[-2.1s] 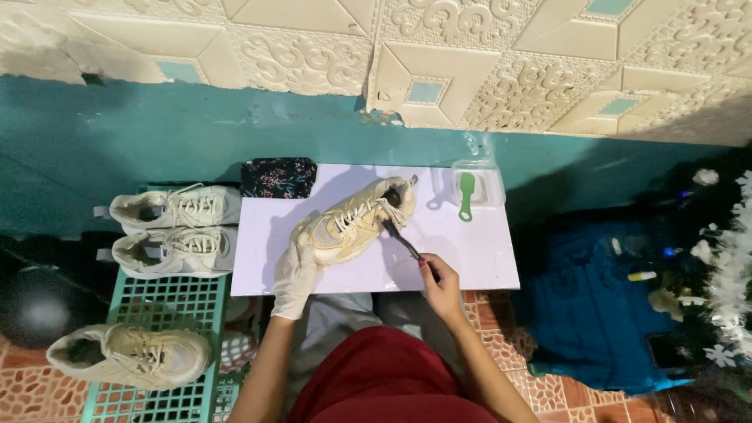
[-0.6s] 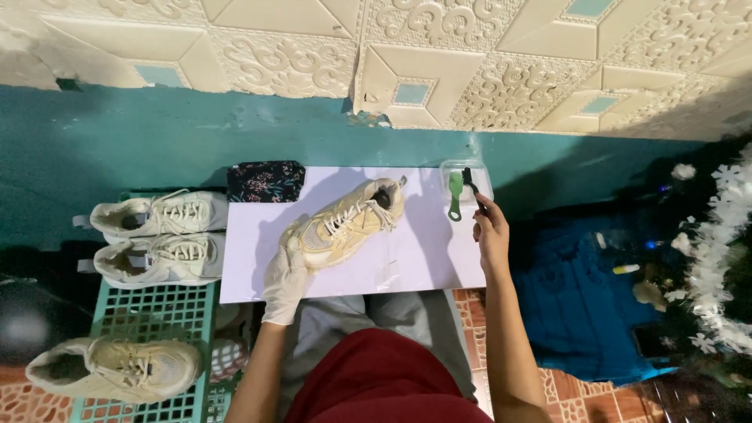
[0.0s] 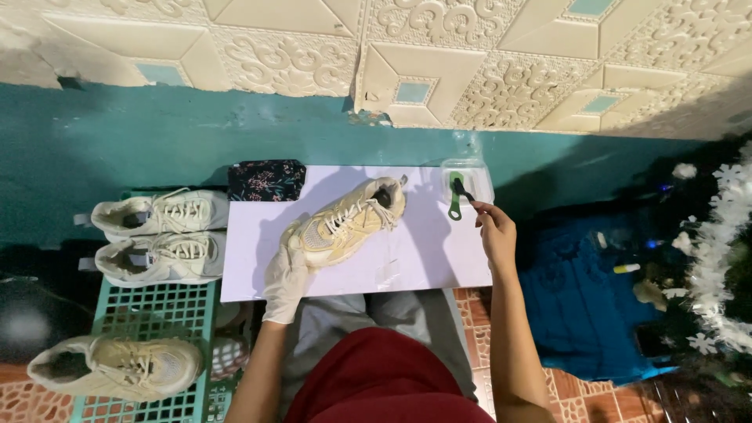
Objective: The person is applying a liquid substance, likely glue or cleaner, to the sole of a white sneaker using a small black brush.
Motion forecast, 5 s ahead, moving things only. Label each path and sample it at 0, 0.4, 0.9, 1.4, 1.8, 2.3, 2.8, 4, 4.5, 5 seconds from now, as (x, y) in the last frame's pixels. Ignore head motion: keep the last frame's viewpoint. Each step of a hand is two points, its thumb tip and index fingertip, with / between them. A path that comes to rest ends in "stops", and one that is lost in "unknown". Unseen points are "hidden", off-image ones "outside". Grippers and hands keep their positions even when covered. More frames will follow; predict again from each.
small black brush: (474, 202) (460, 205) (421, 211) (418, 224) (420, 225) (423, 223) (422, 227) (484, 199) (474, 205) (424, 224)
left hand: (300, 228)/(300, 218) (296, 230)/(297, 220) (299, 230)/(299, 222) (298, 227)/(298, 219) (301, 225)/(301, 220) (301, 227)/(302, 219) (302, 228)/(302, 220) (302, 229)/(303, 220) (303, 223)/(303, 214) (319, 241)/(300, 223)
right hand: (483, 218)/(475, 206) (471, 225)/(461, 211) (436, 243)/(426, 231) (428, 243)/(418, 255) (429, 244)/(418, 251) (434, 247)/(429, 226) (432, 249)/(427, 226) (489, 213)/(483, 199) (481, 220)/(473, 204) (437, 250)/(430, 225)

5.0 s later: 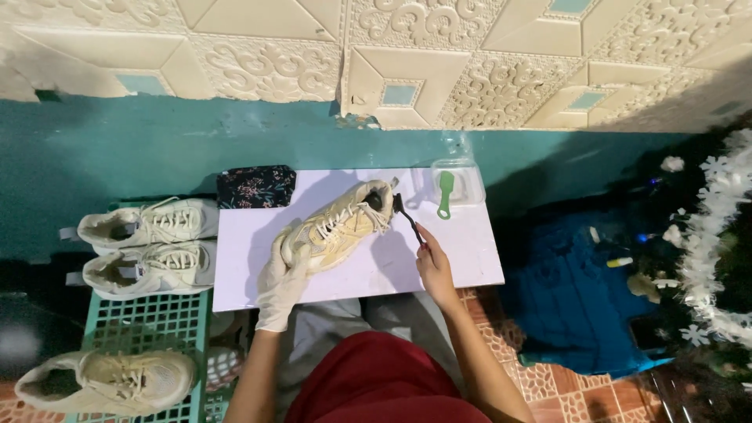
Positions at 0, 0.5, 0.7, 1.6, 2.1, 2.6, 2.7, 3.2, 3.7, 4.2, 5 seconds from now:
cream-white sneaker: (334, 228) (338, 226) (345, 231) (349, 234) stops
small black brush: (414, 226) (426, 217) (424, 226) (407, 233) (405, 229) (381, 247) (395, 230) (368, 254) (352, 265) (342, 283) (379, 257)
left hand: (308, 247)/(288, 230) (312, 251)/(286, 228) (313, 258)/(283, 239) (312, 263)/(299, 238) (326, 265)/(302, 236) (331, 265)/(303, 242) (327, 266)/(305, 240) (327, 266)/(305, 240) (329, 271)/(307, 245) (330, 273)/(313, 240) (335, 270)/(312, 238)
right hand: (428, 251)/(419, 226) (439, 244)/(432, 222) (436, 246)/(429, 227) (419, 254)/(410, 232) (416, 250)/(409, 228) (396, 262)/(383, 242) (408, 255)/(398, 232) (386, 272)/(373, 252) (376, 288)/(361, 267) (367, 304)/(353, 283) (403, 285)/(392, 259)

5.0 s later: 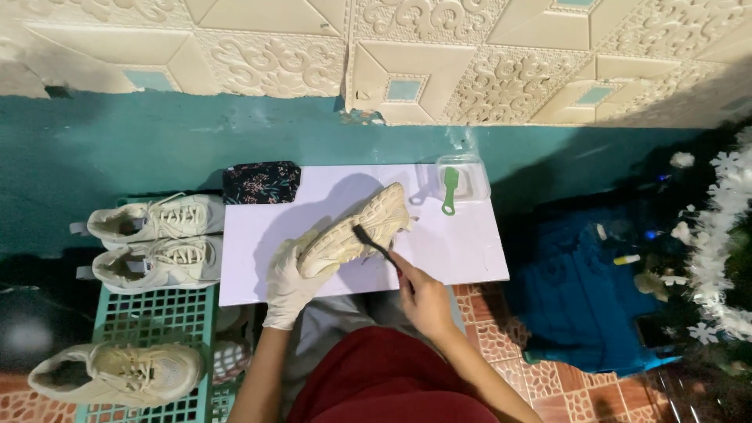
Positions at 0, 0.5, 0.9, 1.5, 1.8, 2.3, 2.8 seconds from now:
small black brush: (383, 251) (391, 255) (394, 252) (436, 234) (422, 230) (421, 228) (414, 233)
right hand: (406, 280)/(396, 254) (414, 284)/(401, 257) (417, 280)/(401, 255) (450, 256)/(441, 235) (438, 249)/(426, 229) (436, 245)/(425, 225) (431, 256)/(417, 235)

